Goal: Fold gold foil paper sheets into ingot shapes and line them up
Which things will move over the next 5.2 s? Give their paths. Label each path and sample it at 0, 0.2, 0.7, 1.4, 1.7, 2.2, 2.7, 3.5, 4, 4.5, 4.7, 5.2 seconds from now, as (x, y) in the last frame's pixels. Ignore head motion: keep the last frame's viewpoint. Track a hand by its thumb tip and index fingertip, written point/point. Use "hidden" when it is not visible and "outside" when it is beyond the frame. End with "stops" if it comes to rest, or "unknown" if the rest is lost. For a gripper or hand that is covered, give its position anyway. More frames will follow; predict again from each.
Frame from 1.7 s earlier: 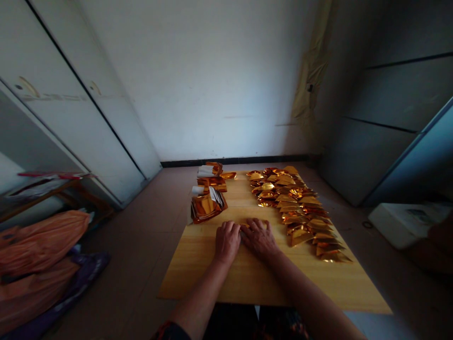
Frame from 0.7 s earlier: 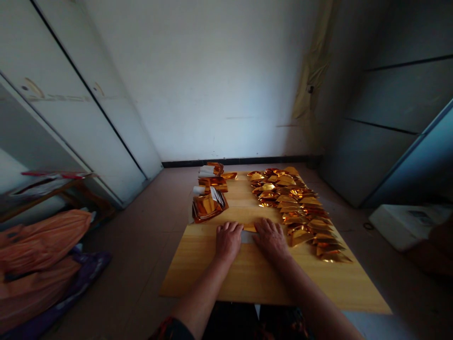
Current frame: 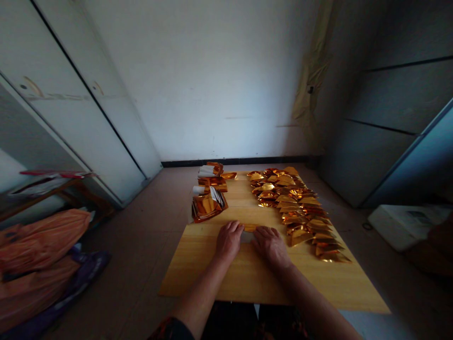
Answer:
left hand: (238, 232)/(245, 225) (237, 231)/(244, 226) (239, 232)/(244, 229) (239, 232)/(244, 229) (239, 233)/(244, 230) (240, 232)/(244, 230) (238, 232)/(242, 232) (239, 232)/(242, 230) (239, 233)/(241, 234) (238, 234)/(241, 232) stops
right hand: (254, 238)/(253, 234) (255, 238)/(253, 231) (256, 235)/(254, 230) (246, 237)/(242, 225) (248, 234)/(245, 225) (255, 232)/(254, 224) (256, 219)/(252, 216) (241, 225)/(247, 219) (256, 226)/(256, 220) (263, 224)/(255, 221) (261, 229)/(255, 231) (258, 235)/(255, 235)

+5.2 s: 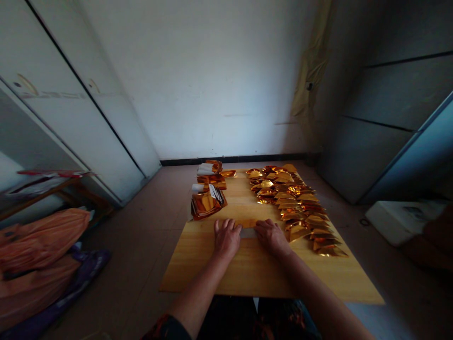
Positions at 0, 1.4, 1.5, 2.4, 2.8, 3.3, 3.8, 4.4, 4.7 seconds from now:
left hand: (237, 231)/(242, 227) (250, 234)/(250, 234) (249, 234)/(250, 235) (244, 240)/(252, 232) (247, 239)/(253, 235) (247, 240)/(253, 237) (246, 241)/(252, 237) (241, 234)/(242, 235) (240, 233)/(240, 234)

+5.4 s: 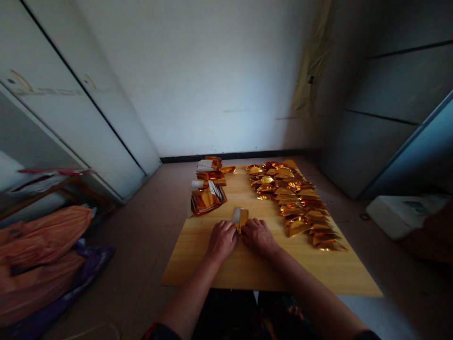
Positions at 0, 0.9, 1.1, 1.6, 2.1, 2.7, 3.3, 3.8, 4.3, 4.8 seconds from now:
right hand: (243, 237)/(244, 234) (249, 229)/(246, 230) (247, 229)/(244, 230) (244, 229)/(242, 230) (242, 224)/(246, 225) (243, 226)/(245, 224) (246, 225)/(245, 223) (247, 223)/(244, 223) (245, 231)/(245, 233) (246, 229)/(248, 231)

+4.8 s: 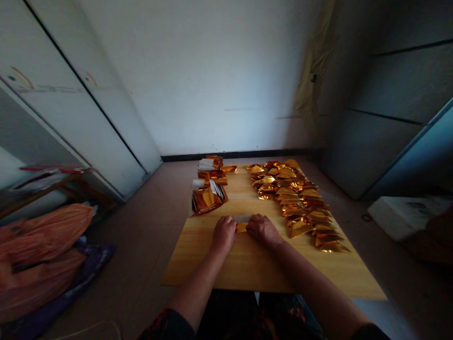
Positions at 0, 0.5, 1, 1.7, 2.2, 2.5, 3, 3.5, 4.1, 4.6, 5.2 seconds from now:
left hand: (232, 225)/(235, 228) (236, 231)/(236, 231) (235, 229)/(236, 231) (238, 234)/(242, 229) (237, 235)/(242, 230) (237, 236)/(241, 231) (238, 236)/(244, 226) (239, 235)/(244, 227) (239, 235)/(243, 227) (242, 235)/(244, 227) (242, 230)/(242, 228)
right hand: (248, 229)/(249, 232) (251, 228)/(248, 230) (250, 227)/(245, 225) (251, 224)/(248, 224) (246, 222)/(247, 221) stops

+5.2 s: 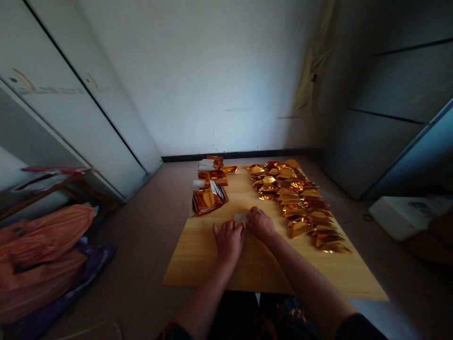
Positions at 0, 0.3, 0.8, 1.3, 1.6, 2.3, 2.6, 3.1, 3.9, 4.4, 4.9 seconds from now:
left hand: (242, 230)/(243, 228) (235, 229)/(238, 227) (231, 230)/(236, 231) (231, 232)/(235, 232) (234, 235)/(235, 233) stops
right hand: (249, 221)/(248, 220) (248, 230)/(249, 232) (245, 241)/(240, 237) (241, 236)/(239, 235) (242, 237)/(239, 234) (242, 237)/(237, 232) (241, 234)/(239, 234) (240, 230)/(236, 234) (238, 232)/(237, 233) (239, 230)/(240, 230) (240, 230)/(241, 230)

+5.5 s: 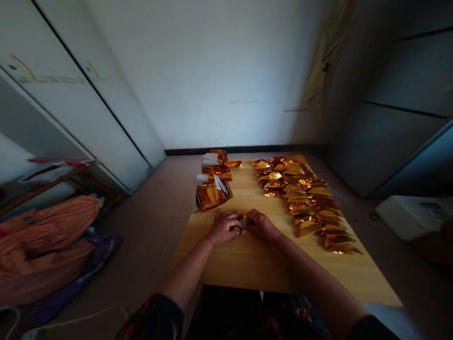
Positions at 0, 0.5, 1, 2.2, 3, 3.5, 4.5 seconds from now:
left hand: (239, 232)/(243, 229) (239, 231)/(240, 223) (239, 231)/(242, 229) (247, 224)/(249, 221) (239, 220)/(245, 220) stops
right hand: (250, 225)/(249, 227) (246, 227)/(243, 231) (243, 234)/(246, 233) (256, 222)/(255, 221) (255, 221)/(255, 219) (253, 219)/(254, 220) (253, 226)/(254, 221)

